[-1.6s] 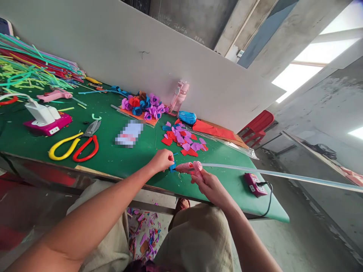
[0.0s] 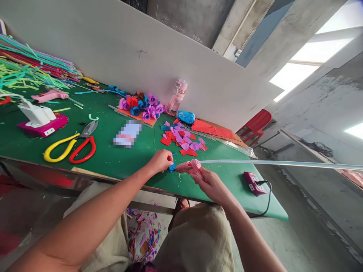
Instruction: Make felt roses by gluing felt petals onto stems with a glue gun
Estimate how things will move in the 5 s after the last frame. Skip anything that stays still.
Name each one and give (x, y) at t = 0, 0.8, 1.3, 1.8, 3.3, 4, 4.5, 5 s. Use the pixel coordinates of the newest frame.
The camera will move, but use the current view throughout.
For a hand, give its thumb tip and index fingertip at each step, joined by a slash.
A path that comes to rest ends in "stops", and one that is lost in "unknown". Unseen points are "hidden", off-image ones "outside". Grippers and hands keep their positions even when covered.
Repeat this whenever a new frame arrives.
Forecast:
pink glue gun: (191, 166) (193, 166) (194, 166) (193, 167) (191, 168) (192, 168) (210, 165) (212, 164)
blue felt petal: (172, 168) (173, 167) (173, 167) (172, 168) (172, 167) (172, 167) (173, 166) (179, 163)
left hand: (171, 164)/(172, 165) (172, 164)/(172, 165) (171, 164)/(172, 165) (171, 164)/(173, 165) (171, 163)/(172, 165) (171, 164)/(172, 165) (176, 163)/(173, 162) (183, 160)/(176, 158)
right hand: (193, 174)/(192, 177) (194, 173)/(195, 178) (195, 172)/(193, 174) (194, 174)/(191, 174) (192, 175)/(190, 178) (194, 174)/(194, 180) (213, 168)/(209, 175) (215, 166)/(216, 175)

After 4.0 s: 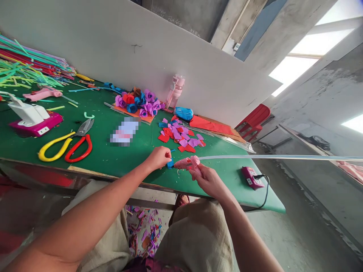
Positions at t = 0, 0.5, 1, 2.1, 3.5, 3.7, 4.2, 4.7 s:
pink glue gun: (190, 164) (208, 160) (211, 160) (212, 165) stops
blue felt petal: (170, 164) (171, 162) (177, 159) (172, 155) (196, 143) stops
left hand: (169, 160)/(170, 162) (174, 159)/(171, 159) (181, 156)/(174, 154) (176, 151)/(173, 152) (161, 148)/(162, 149) (177, 145)/(172, 144) (190, 151)/(185, 154) (194, 152)/(187, 155)
right hand: (192, 170)/(192, 176) (211, 163)/(207, 170) (213, 161)/(214, 170) (175, 153)/(171, 156) (200, 144)/(196, 147) stops

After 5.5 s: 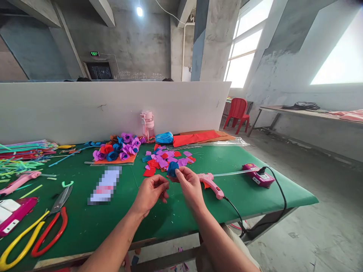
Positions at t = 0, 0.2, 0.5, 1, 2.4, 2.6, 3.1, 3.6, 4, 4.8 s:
blue felt petal: (173, 169) (172, 170) (171, 170) (172, 170) (172, 169) (172, 169) (170, 169) (170, 169) (167, 172) (164, 173)
left hand: (173, 183)/(169, 186) (171, 182)/(169, 185) (169, 181)/(168, 184) (169, 182)/(170, 185) (170, 182)/(170, 184) (171, 182)/(170, 185) (170, 181)/(170, 184) (171, 181)/(171, 184) (162, 176)/(162, 179) (160, 177)/(161, 179)
right hand: (176, 169)/(175, 174) (175, 170)/(173, 174) (173, 172)/(169, 176) (174, 171)/(172, 176) (175, 171)/(170, 174) (174, 171)/(170, 174) (168, 177)/(167, 171) (167, 177)/(166, 174) (166, 181)/(166, 175) (165, 183)/(164, 181)

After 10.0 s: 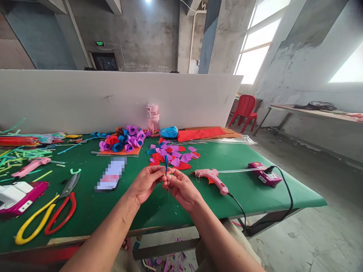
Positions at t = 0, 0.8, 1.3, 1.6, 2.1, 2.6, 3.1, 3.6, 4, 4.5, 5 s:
thin wire stem: (168, 189) (169, 183) (169, 182) (167, 182) (168, 184) (170, 187) (169, 188) (170, 190) (168, 184) stops
left hand: (167, 169)/(168, 174) (164, 167)/(166, 170) (170, 171)/(169, 176) (169, 172)/(165, 175) (168, 169)/(168, 173) (166, 168)/(168, 170) (169, 170)/(168, 173) (166, 167)/(169, 171) (171, 168)/(171, 173) (173, 173)/(172, 173) (173, 176)/(171, 181)
right hand: (168, 176)/(169, 173) (169, 175)/(169, 173) (169, 175)/(170, 174) (164, 178)/(166, 181) (167, 177)/(168, 181) (168, 177)/(168, 180) (167, 179)/(166, 182) (169, 177)/(167, 180) (167, 177)/(166, 181) (171, 174)/(169, 175) (169, 172)/(169, 168)

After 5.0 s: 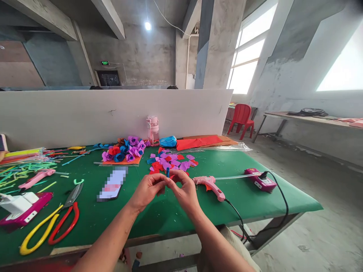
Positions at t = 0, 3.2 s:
left hand: (171, 182)/(169, 187) (167, 152)/(165, 154)

